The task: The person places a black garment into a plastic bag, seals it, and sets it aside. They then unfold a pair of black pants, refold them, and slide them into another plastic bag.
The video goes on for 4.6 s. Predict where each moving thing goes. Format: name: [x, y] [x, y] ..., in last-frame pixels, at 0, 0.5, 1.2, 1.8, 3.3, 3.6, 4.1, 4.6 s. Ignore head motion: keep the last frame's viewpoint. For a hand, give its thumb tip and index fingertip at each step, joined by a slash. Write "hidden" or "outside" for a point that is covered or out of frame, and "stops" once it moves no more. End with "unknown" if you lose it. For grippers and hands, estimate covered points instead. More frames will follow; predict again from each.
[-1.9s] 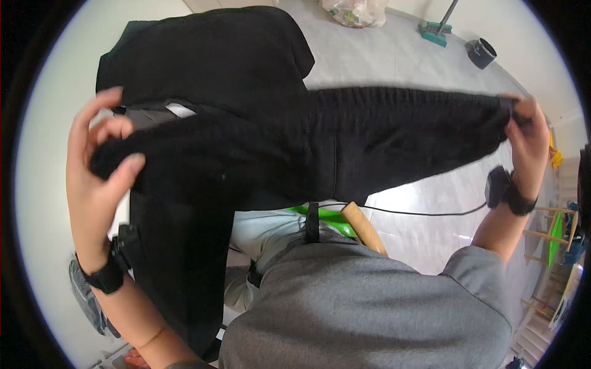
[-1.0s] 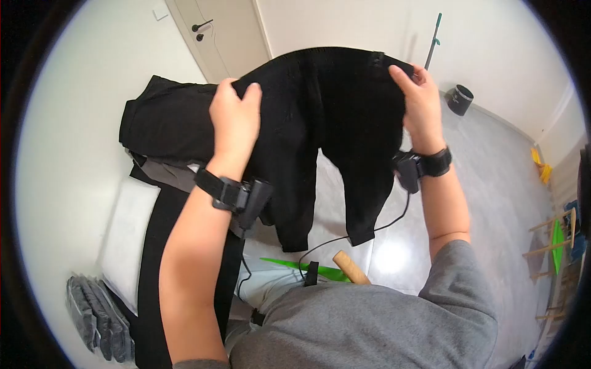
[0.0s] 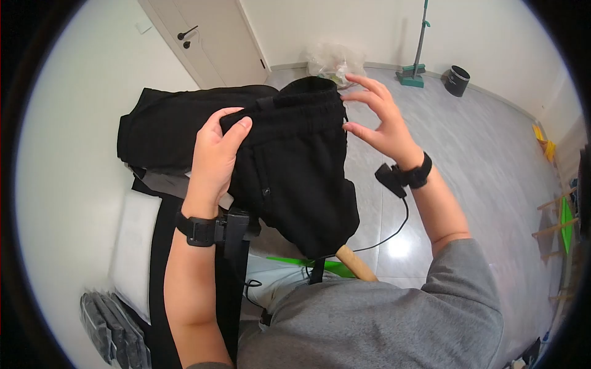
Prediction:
black drawstring pants: [295, 171] [297, 179] [289, 169] [302, 192] [184, 219] [161, 267] [186, 327] [161, 346]
left hand: [248, 120]/[246, 110] [236, 130]/[235, 119] [220, 130]/[221, 116] [270, 170]/[269, 143] unknown
right hand: [349, 121]/[347, 104] [350, 126]/[357, 121] [313, 121]/[305, 107] [313, 177]/[293, 129] [323, 214]/[320, 206] [309, 201]/[303, 194] [199, 121]/[191, 113] [186, 143]/[168, 144]

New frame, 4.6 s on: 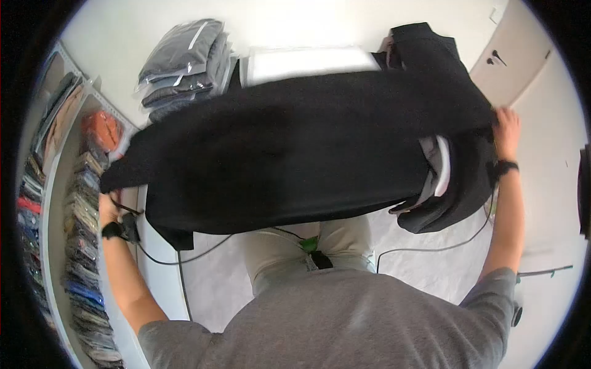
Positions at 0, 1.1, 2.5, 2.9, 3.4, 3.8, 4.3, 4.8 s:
black drawstring pants: [291, 148] [291, 135] [376, 153] [358, 151] [346, 160] [341, 133] [304, 169] [295, 158]
left hand: [110, 179]/[116, 171] [120, 175]/[118, 160] [208, 143]/[214, 131] [217, 141]/[216, 135] [211, 152]/[205, 139] [206, 122]/[197, 117] [242, 177]/[235, 154] [251, 195]/[255, 178]
right hand: [498, 125]/[496, 110] [512, 106]/[510, 92] [479, 115]/[479, 114] [475, 108]/[476, 109] [473, 117]/[482, 124] [488, 93]/[494, 100] [482, 115]/[484, 123] [369, 173]/[360, 159]

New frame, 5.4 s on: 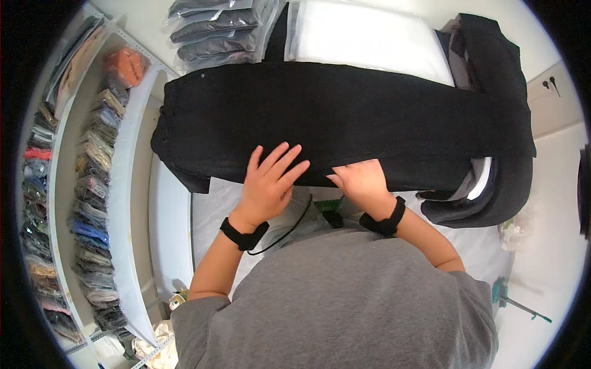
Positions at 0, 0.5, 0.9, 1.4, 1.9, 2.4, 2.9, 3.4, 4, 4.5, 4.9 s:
black drawstring pants: [328, 125] [351, 126] [346, 123] [326, 121] [323, 109] [320, 96] [302, 102] [290, 99] stops
left hand: [286, 183]/[305, 163] [284, 178]/[294, 170] [228, 161]/[244, 128] [209, 165]/[221, 134] [265, 148]/[267, 138] [271, 120]/[261, 130] [236, 146]/[230, 134] [158, 151]/[153, 151] [157, 142]/[164, 143] [167, 144]/[157, 135] [189, 165]/[188, 140]
right hand: [330, 179]/[339, 174] [356, 170]/[352, 144] [432, 152]/[422, 129] [397, 156]/[383, 128] [365, 147]/[361, 135] [363, 123]/[373, 127] [282, 127]/[294, 114] [282, 126]/[294, 116] [281, 127]/[294, 119] [279, 117]/[296, 122] [283, 113]/[297, 121]

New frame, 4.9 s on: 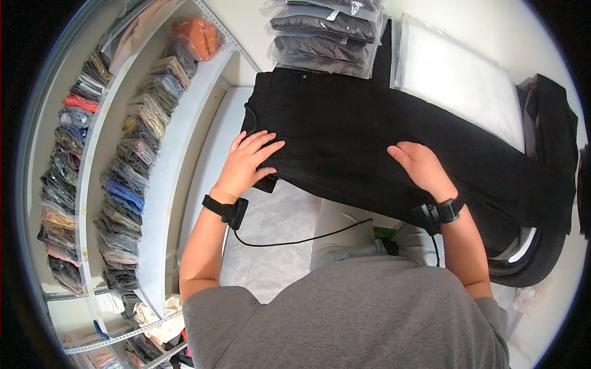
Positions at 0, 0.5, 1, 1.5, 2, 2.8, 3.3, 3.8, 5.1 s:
black drawstring pants: [397, 137] [397, 127] [391, 124] [391, 121] [396, 126] [467, 161] [478, 161] [486, 162] [453, 148]
left hand: [273, 169]/[279, 143] [264, 147]/[260, 138] [254, 163]/[252, 143] [262, 121]/[255, 120] [265, 121]/[257, 124] [406, 180]/[411, 151] stops
right hand: [391, 148]/[398, 157] [392, 140]/[399, 151] [392, 135]/[399, 146] [391, 134]/[399, 144] [364, 162]/[364, 135] [439, 191]/[440, 162] [568, 221]/[563, 218] [578, 199]/[572, 192] [537, 204]/[532, 200]

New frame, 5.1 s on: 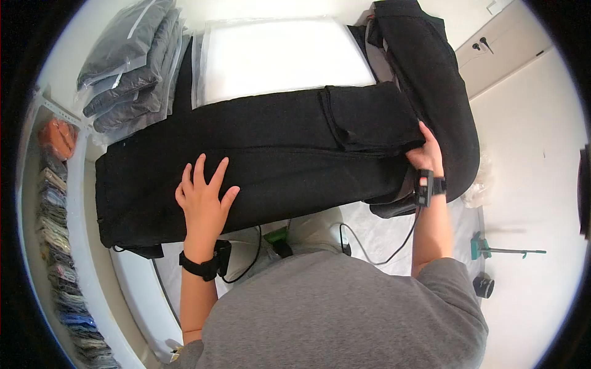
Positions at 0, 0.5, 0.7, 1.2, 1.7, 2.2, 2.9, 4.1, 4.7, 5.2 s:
black drawstring pants: [272, 131] [258, 134] [246, 134] [191, 156] [178, 157] [176, 156] [165, 150] [178, 154] [160, 149] [260, 120]
left hand: [233, 189]/[223, 162] [233, 188]/[223, 162] [233, 189]/[224, 162] [234, 190]/[218, 189] [202, 204]/[194, 184] [119, 239]/[111, 223] [111, 203]/[104, 203] [102, 202]/[108, 202] [110, 152]/[85, 145] [290, 155]/[299, 124]
right hand: [415, 124]/[408, 122] [385, 122]/[380, 118] [355, 119]/[354, 128] [261, 177]/[233, 151] [219, 199]/[201, 163] [223, 198]/[198, 168] [143, 223]/[121, 210] [129, 214]/[114, 206] [220, 196]/[210, 164] [316, 109]/[300, 118]

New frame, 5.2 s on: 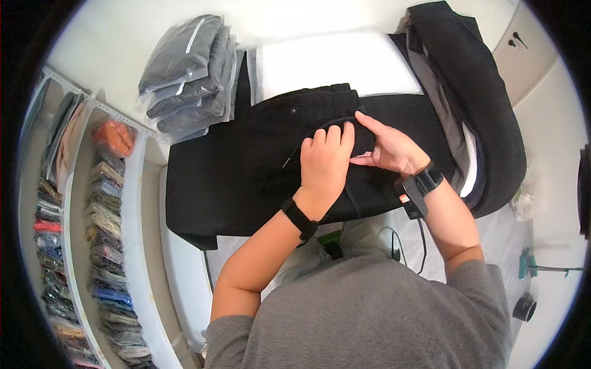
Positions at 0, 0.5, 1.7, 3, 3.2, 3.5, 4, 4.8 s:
black drawstring pants: [312, 125] [305, 134] [312, 131] [323, 128] [323, 121] [323, 113] [315, 127] [309, 132]
left hand: [340, 155]/[346, 128] [278, 177]/[274, 147] [286, 172]/[308, 146] [336, 142]/[332, 116] [315, 118]/[299, 96] [320, 125]/[303, 99] [326, 168]/[338, 133] [259, 181]/[280, 158]
right hand: [359, 113]/[348, 122] [362, 121]/[355, 123] [383, 146]/[377, 145] [377, 147]/[378, 148] [359, 129]/[365, 133] [356, 94]/[348, 106] [362, 123]/[357, 122] [369, 120]/[364, 124]

